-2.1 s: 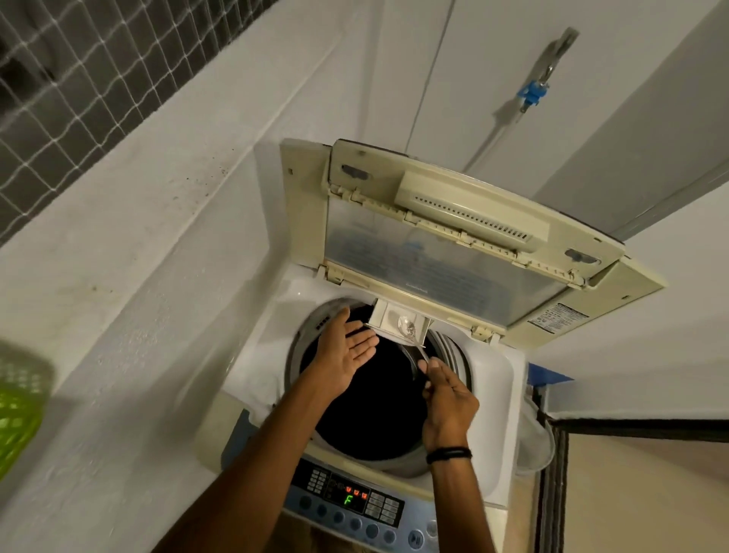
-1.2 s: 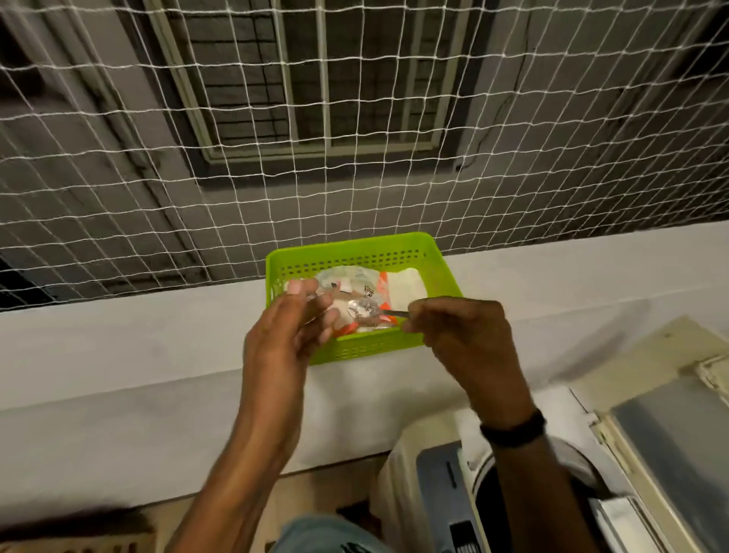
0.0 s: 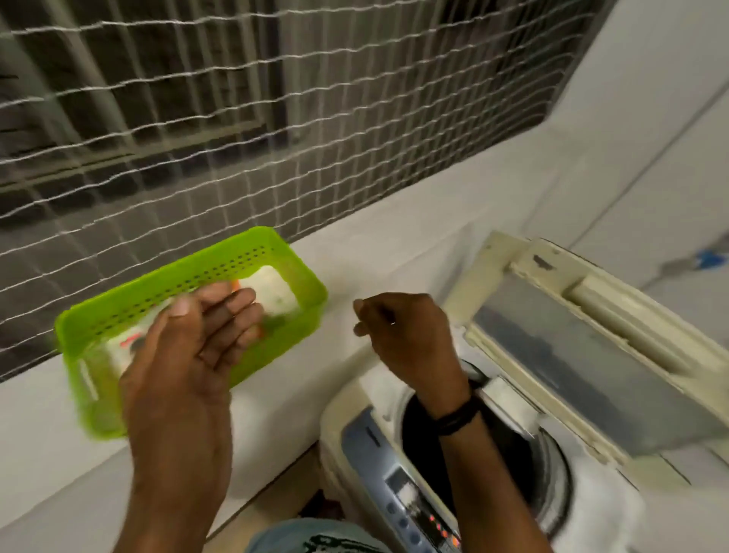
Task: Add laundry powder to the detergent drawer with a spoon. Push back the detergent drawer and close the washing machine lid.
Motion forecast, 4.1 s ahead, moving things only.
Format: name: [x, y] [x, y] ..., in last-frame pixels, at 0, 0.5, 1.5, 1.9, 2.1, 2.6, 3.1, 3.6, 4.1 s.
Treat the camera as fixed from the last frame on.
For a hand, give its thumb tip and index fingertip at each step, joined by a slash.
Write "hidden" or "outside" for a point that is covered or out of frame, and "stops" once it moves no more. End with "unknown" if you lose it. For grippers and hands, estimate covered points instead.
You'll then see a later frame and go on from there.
left hand: [184, 299]/[225, 291] [450, 344]/[461, 354] [493, 399]/[491, 406] [495, 393]/[494, 399] [498, 390]/[496, 396] [501, 386]/[500, 392] stops
right hand: [359, 300]/[356, 325] [545, 416]/[529, 432] [522, 420]/[517, 420] [524, 414]/[524, 416] [527, 410]/[525, 412] [529, 410]/[529, 421] [523, 411]/[524, 407] [528, 404]/[522, 406] [529, 404]/[524, 405]

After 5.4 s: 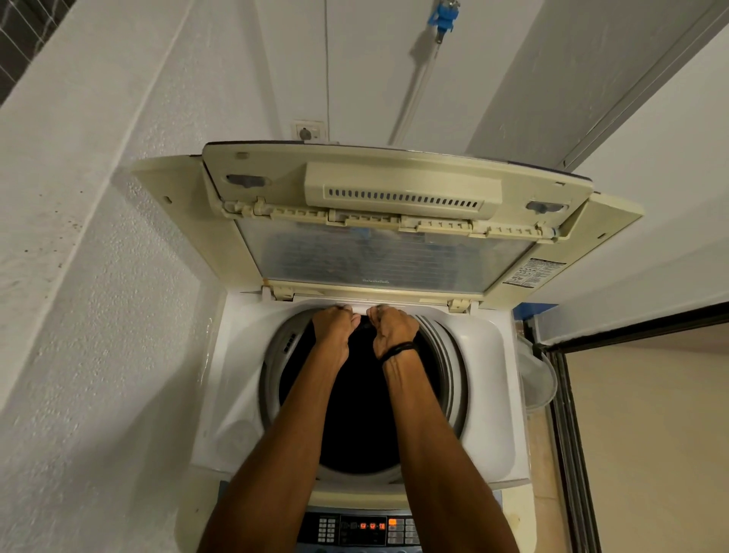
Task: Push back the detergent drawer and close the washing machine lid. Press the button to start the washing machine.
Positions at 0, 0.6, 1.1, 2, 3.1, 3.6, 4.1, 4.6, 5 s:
folding washing machine lid: [385, 230] [385, 230] [385, 230] [380, 258] [367, 377] [369, 377] stops
left hand: [350, 313]/[354, 313] [317, 334]/[312, 330] [316, 306]/[316, 305] [377, 219]/[351, 209] [341, 518]/[332, 481] [335, 512]/[328, 474] outside outside outside
right hand: [373, 317]/[379, 311] [411, 362]/[411, 356] [429, 335]/[427, 324] [413, 228]/[443, 233] [396, 516]/[387, 479] outside/[394, 509] outside/[455, 551] outside outside

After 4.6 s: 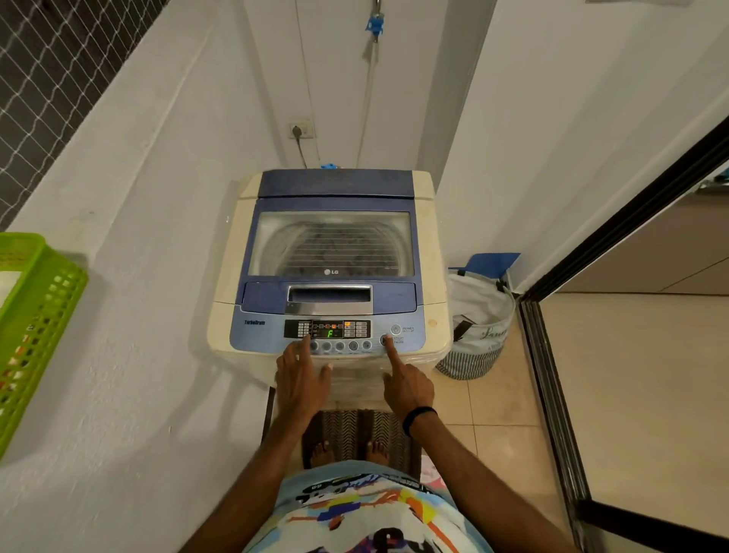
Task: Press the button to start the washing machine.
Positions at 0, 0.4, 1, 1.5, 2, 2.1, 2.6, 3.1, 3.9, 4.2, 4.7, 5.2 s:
left hand: [330, 366]/[309, 340] [326, 366]/[306, 338] [322, 364]/[302, 337] [314, 359]/[298, 333] [315, 361]/[299, 335] [314, 362]/[299, 336] [312, 363]/[297, 338] [320, 365]/[307, 338] [317, 359]/[303, 331] [314, 357]/[299, 328] [314, 358]/[302, 328] [305, 364]/[291, 332]
right hand: [386, 376]/[392, 333] [382, 378]/[390, 335] [366, 381]/[370, 339] [376, 365]/[368, 337] [362, 366]/[370, 334] [360, 366]/[370, 332] [364, 373]/[376, 337] [387, 379]/[393, 334] [397, 381]/[392, 333] [396, 379]/[393, 332] [394, 380]/[390, 334] [387, 383]/[391, 331]

